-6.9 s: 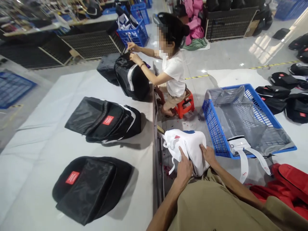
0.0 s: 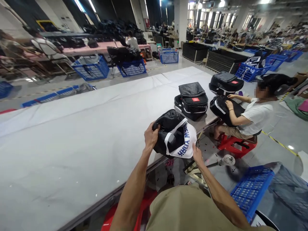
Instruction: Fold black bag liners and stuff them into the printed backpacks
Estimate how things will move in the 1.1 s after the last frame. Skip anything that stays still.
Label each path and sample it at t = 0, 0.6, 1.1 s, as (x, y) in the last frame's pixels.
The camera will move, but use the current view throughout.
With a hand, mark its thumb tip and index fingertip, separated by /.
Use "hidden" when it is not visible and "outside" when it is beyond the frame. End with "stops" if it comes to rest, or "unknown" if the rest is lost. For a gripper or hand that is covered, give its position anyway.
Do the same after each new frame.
white printed backpack with black lining: (174, 135) (171, 139) (173, 145)
right hand: (195, 143)/(191, 152) (192, 141)/(192, 149) (193, 160)/(193, 164)

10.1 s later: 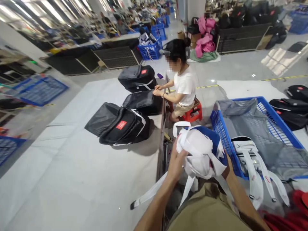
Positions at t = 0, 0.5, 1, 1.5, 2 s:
white printed backpack with black lining: hidden (187, 154) (196, 162) (197, 161) (194, 160)

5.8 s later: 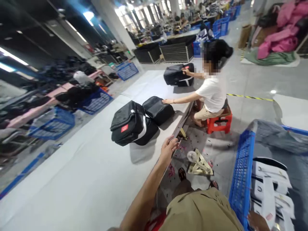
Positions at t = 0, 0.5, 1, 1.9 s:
inside-out black backpack with red label: (130, 123) (117, 126) (111, 143) (91, 184)
left hand: (176, 139)/(175, 137) (125, 144)/(123, 136) (133, 162)/(137, 152) (132, 183)/(127, 171)

